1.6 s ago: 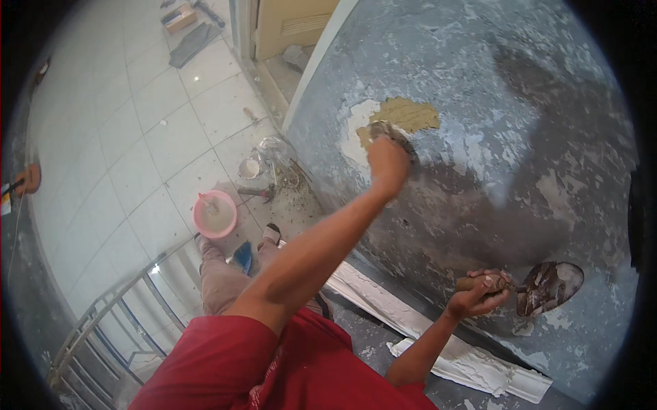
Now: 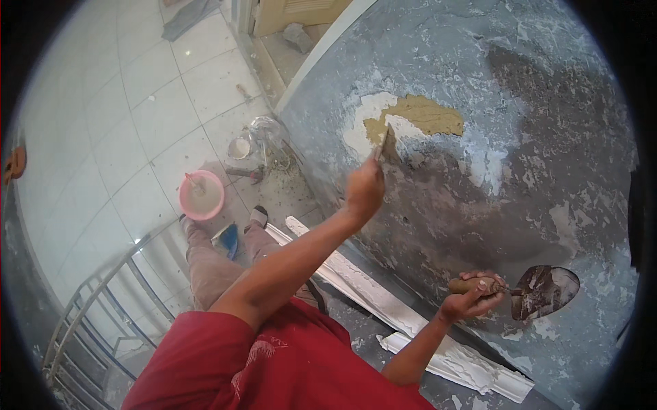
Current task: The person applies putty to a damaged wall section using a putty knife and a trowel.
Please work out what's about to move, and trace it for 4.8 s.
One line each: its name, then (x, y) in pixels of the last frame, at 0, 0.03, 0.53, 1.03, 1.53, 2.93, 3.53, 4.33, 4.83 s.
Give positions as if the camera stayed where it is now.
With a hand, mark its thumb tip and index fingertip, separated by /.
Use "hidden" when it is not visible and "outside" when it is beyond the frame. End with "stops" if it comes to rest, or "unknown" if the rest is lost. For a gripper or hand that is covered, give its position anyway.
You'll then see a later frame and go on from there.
rusty flat putty knife: (383, 145) (385, 147) (385, 152) (343, 178) (250, 176) (283, 180) stops
steel trowel with wooden handle: (536, 292) (536, 293) (525, 287) (444, 222) (400, 168) (400, 174) stops
left hand: (376, 170)/(373, 147) (379, 170)/(377, 147) (380, 180)/(378, 158) (338, 194)/(341, 172) (249, 184)/(249, 184) (284, 182)/(286, 185) (280, 184)/(283, 190) (280, 185)/(282, 195) (283, 187)/(284, 195)
right hand: (486, 284)/(496, 276) (484, 284)/(495, 276) (468, 281)/(479, 272) (413, 255)/(419, 246) (384, 205)/(395, 197) (383, 214)/(393, 209) (385, 217)/(395, 212) (387, 221)/(398, 213) (393, 223)/(403, 215)

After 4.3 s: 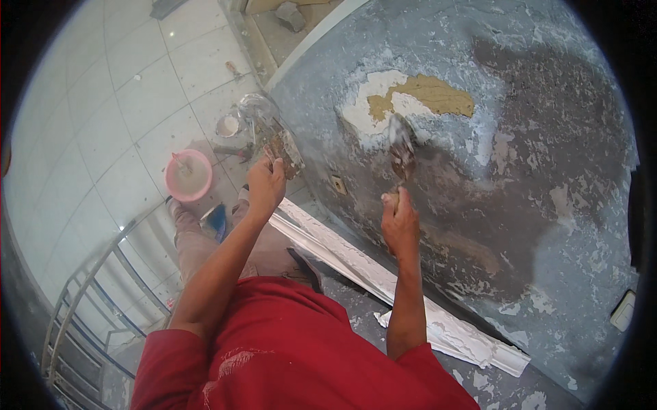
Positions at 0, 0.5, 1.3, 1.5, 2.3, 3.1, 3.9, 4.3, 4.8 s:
rusty flat putty knife: (279, 156) (280, 155) (346, 147) (374, 136) (395, 128) (406, 150) (322, 147) stops
steel trowel with wooden handle: (401, 154) (403, 156) (482, 191) (543, 239) hidden (539, 244) (419, 148) (416, 139) (407, 142)
left hand: (279, 160)/(280, 171) (282, 162)/(282, 171) (342, 149)/(345, 154) (369, 135)/(370, 148) (392, 133)/(392, 141) (396, 165)/(397, 154) (317, 150)/(320, 162) (314, 152)/(317, 155) (318, 148)/(319, 162)
right hand: (390, 197)/(399, 190) (395, 199)/(403, 192) (446, 224)/(450, 216) (495, 251)/(499, 241) unknown

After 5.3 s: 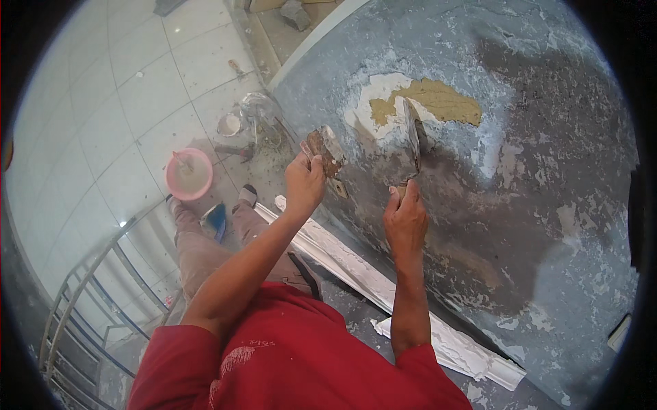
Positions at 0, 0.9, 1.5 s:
rusty flat putty knife: (321, 151) (325, 150) (335, 153)

